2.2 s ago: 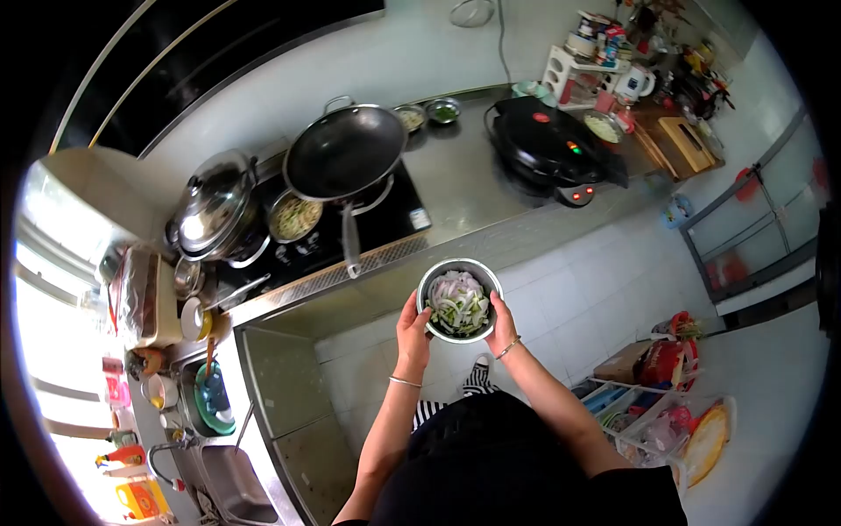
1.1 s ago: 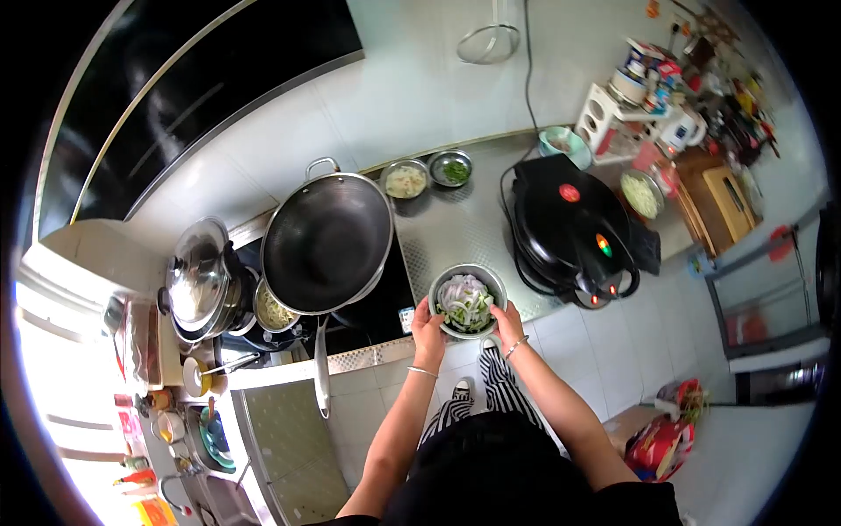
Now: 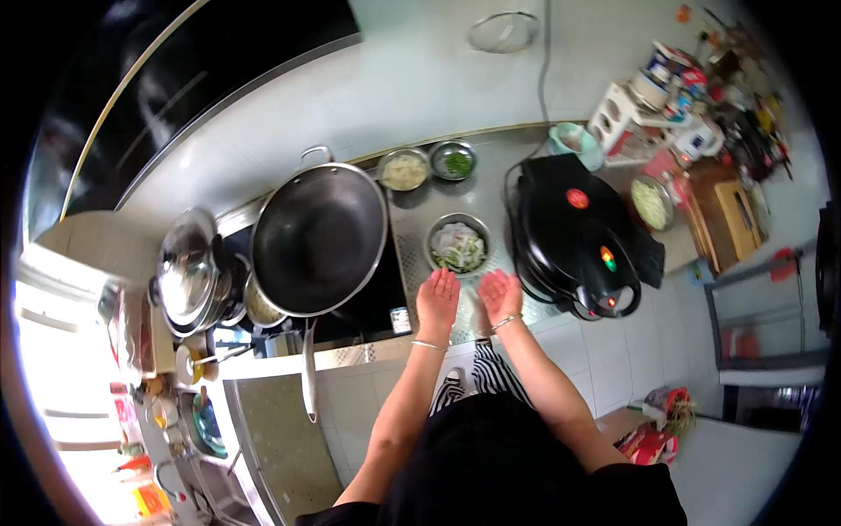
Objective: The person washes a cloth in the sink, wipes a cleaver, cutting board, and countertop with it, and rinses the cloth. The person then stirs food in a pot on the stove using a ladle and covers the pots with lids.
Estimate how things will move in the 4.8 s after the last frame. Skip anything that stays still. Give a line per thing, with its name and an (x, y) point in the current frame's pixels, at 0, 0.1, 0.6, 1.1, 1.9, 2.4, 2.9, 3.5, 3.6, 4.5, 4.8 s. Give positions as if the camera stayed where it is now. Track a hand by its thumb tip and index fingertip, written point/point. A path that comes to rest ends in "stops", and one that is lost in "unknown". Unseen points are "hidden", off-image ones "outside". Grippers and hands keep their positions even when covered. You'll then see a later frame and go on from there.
left hand: (426, 279)/(435, 271) (440, 285)/(450, 278) (542, 349)/(548, 346) (641, 345)/(644, 342) (600, 345)/(603, 340) (481, 466)/(479, 462) outside outside outside (209, 517)/(209, 517) (203, 507)/(204, 506)
right hand: (511, 273)/(494, 271) (514, 284)/(496, 281) (589, 357)/(579, 353) (673, 348)/(668, 342) (618, 328)/(612, 326) (486, 451)/(480, 452) outside (226, 506)/(227, 517) (218, 506)/(221, 517) (191, 492)/(195, 498) (196, 487)/(197, 493)

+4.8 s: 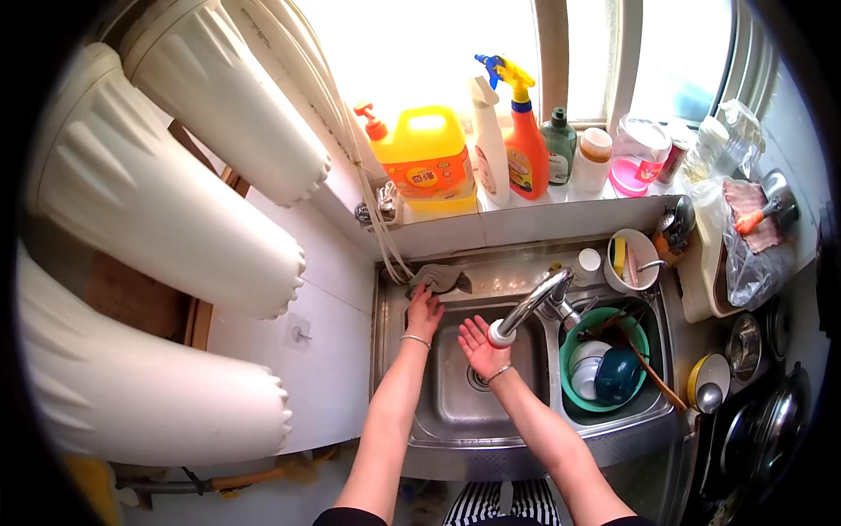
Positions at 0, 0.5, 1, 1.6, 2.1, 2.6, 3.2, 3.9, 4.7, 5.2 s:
light gray dishcloth: (439, 279) (467, 348) (454, 408) (513, 479) outside hidden hidden hidden hidden hidden
left hand: (429, 292)/(425, 282) (448, 371)/(460, 373) (437, 400)/(444, 389) (499, 460)/(518, 461) outside unknown
right hand: (496, 322)/(478, 317) (486, 330)/(468, 333) (449, 400)/(438, 403) (538, 482)/(539, 471) outside unknown

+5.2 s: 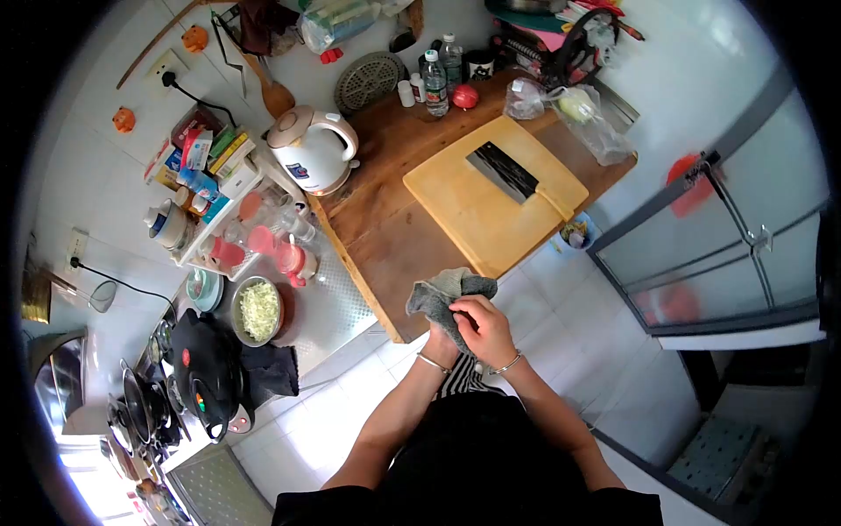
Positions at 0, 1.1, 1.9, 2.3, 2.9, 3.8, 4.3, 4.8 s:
light gray dishcloth: (447, 300) (492, 207) (501, 184) (483, 163) (481, 171) (482, 183) stops
cleaver with wooden handle: (513, 178) (520, 171) (517, 169) (530, 172) (519, 167) (545, 144) (415, 197) (388, 234)
left hand: (438, 284)/(459, 277) (489, 194)/(485, 183) (526, 179)/(518, 175) (512, 161)/(505, 154) (489, 162)/(504, 142) (504, 187)/(487, 185) (452, 247)/(449, 242) (397, 257)/(393, 257)
right hand: (460, 316)/(457, 307) (548, 189)/(545, 189) (555, 199)/(552, 188) (564, 200)/(558, 190) (552, 171)/(553, 188) (581, 160)/(576, 169) (471, 218)/(450, 197) (422, 270)/(401, 247)

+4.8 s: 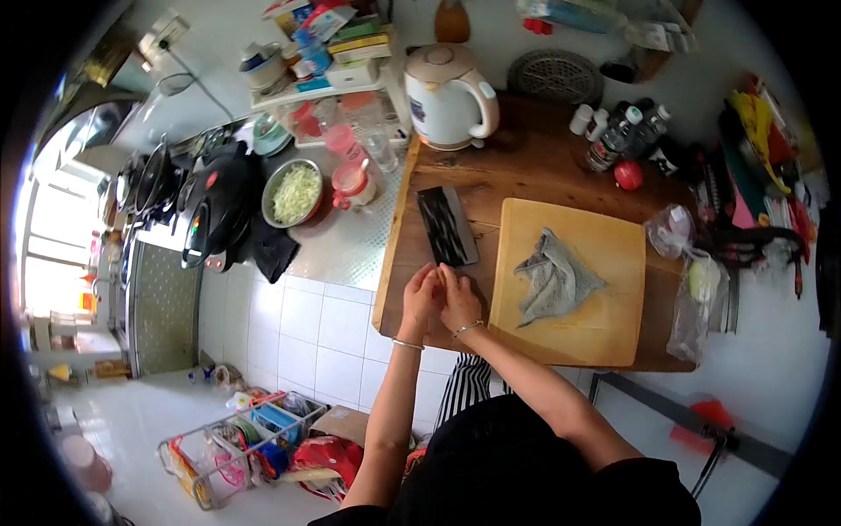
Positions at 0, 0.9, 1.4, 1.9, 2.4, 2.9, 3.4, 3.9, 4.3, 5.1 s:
light gray dishcloth: (556, 279) (562, 274) (568, 283) (573, 278) (553, 310) (540, 354) (566, 316) (537, 264) (585, 376) (612, 357)
left hand: (433, 272)/(432, 263) (556, 269)/(555, 242) (553, 289)/(550, 264) (569, 274)/(570, 261) (545, 304)/(544, 297) (530, 377)/(527, 367) (570, 332)/(568, 317) (542, 287)/(537, 279) (583, 393)/(579, 382) (609, 373)/(609, 359)
right hand: (444, 298)/(444, 265) (559, 268)/(562, 246) (557, 287)/(555, 264) (584, 270)/(577, 253) (564, 301)/(555, 286) (537, 365)/(532, 360) (573, 328)/(568, 313) (547, 279)/(533, 270) (589, 390)/(587, 376) (611, 373)/(612, 358)

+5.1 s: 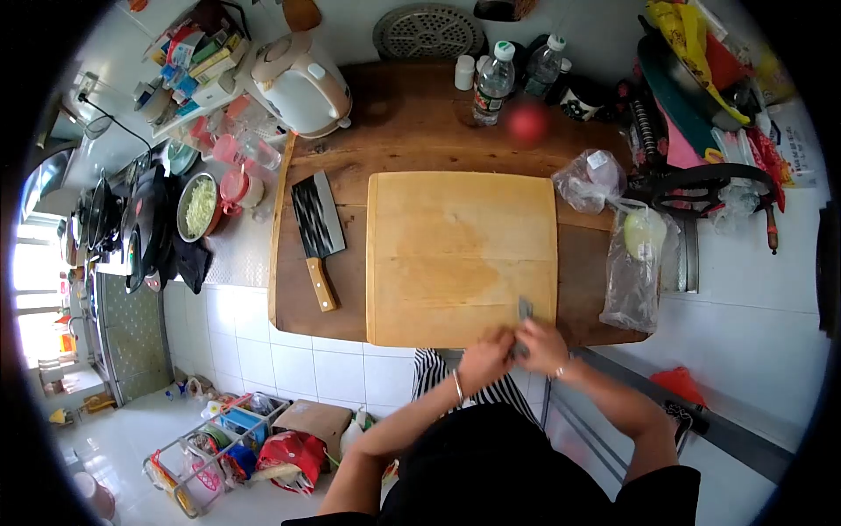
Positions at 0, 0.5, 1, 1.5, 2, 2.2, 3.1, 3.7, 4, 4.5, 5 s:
light gray dishcloth: (522, 335) (409, 192) (550, 281) (487, 239) (429, 369) (372, 322) (353, 181) stops
dark cloth: (193, 266) (193, 266) (193, 266) (193, 266) (193, 266) (193, 266) (193, 266) (193, 266) (187, 258) (182, 331) (204, 345)
left hand: (512, 356)/(510, 339) (420, 213)/(414, 203) (540, 302)/(543, 285) (484, 254)/(485, 239) (402, 376)/(401, 363) (339, 345)/(335, 318) (267, 331)/(267, 321) (193, 345)/(195, 338) (191, 343)/(195, 338) (162, 319)/(168, 317) (180, 327)/(190, 325)
right hand: (518, 354)/(517, 338) (421, 201)/(408, 196) (544, 302)/(548, 285) (493, 252)/(490, 235) (426, 373)/(421, 361) (357, 344)/(350, 334) (287, 261)/(281, 245) (185, 297)/(179, 279) (185, 270)/(178, 251) (175, 330)/(175, 327) (201, 336)/(204, 338)

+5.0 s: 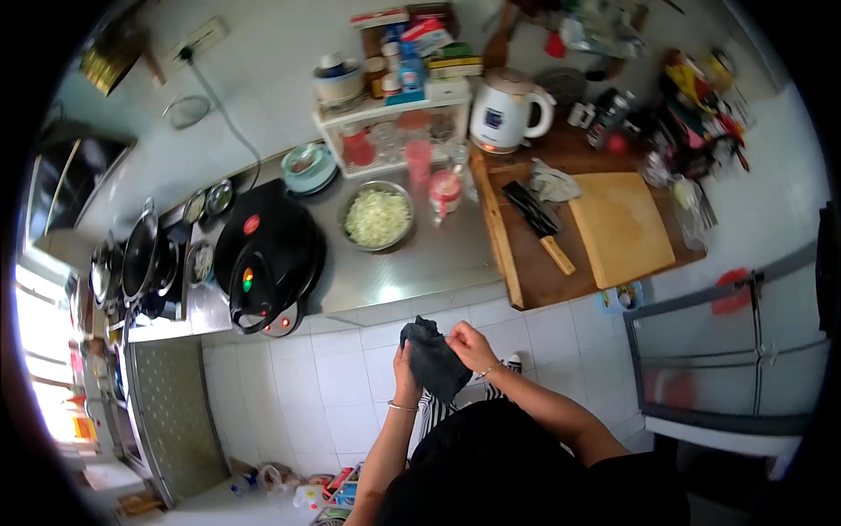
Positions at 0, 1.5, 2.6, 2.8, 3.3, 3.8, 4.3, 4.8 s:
dark cloth: (434, 359) (622, 225) (617, 239) (608, 247) (618, 200) (640, 244) (619, 258) (645, 213)
left hand: (406, 341)/(419, 335) (613, 232)/(610, 221) (631, 234)/(621, 221) (618, 247)/(607, 233) (636, 191)/(626, 177) (654, 238)/(648, 224) (629, 258)/(618, 246) (656, 205)/(650, 192)
right hand: (447, 339)/(453, 340) (631, 228)/(629, 215) (630, 236)/(624, 223) (620, 245)/(613, 231) (634, 191)/(627, 182) (654, 241)/(651, 230) (633, 254)/(625, 245) (656, 207)/(652, 197)

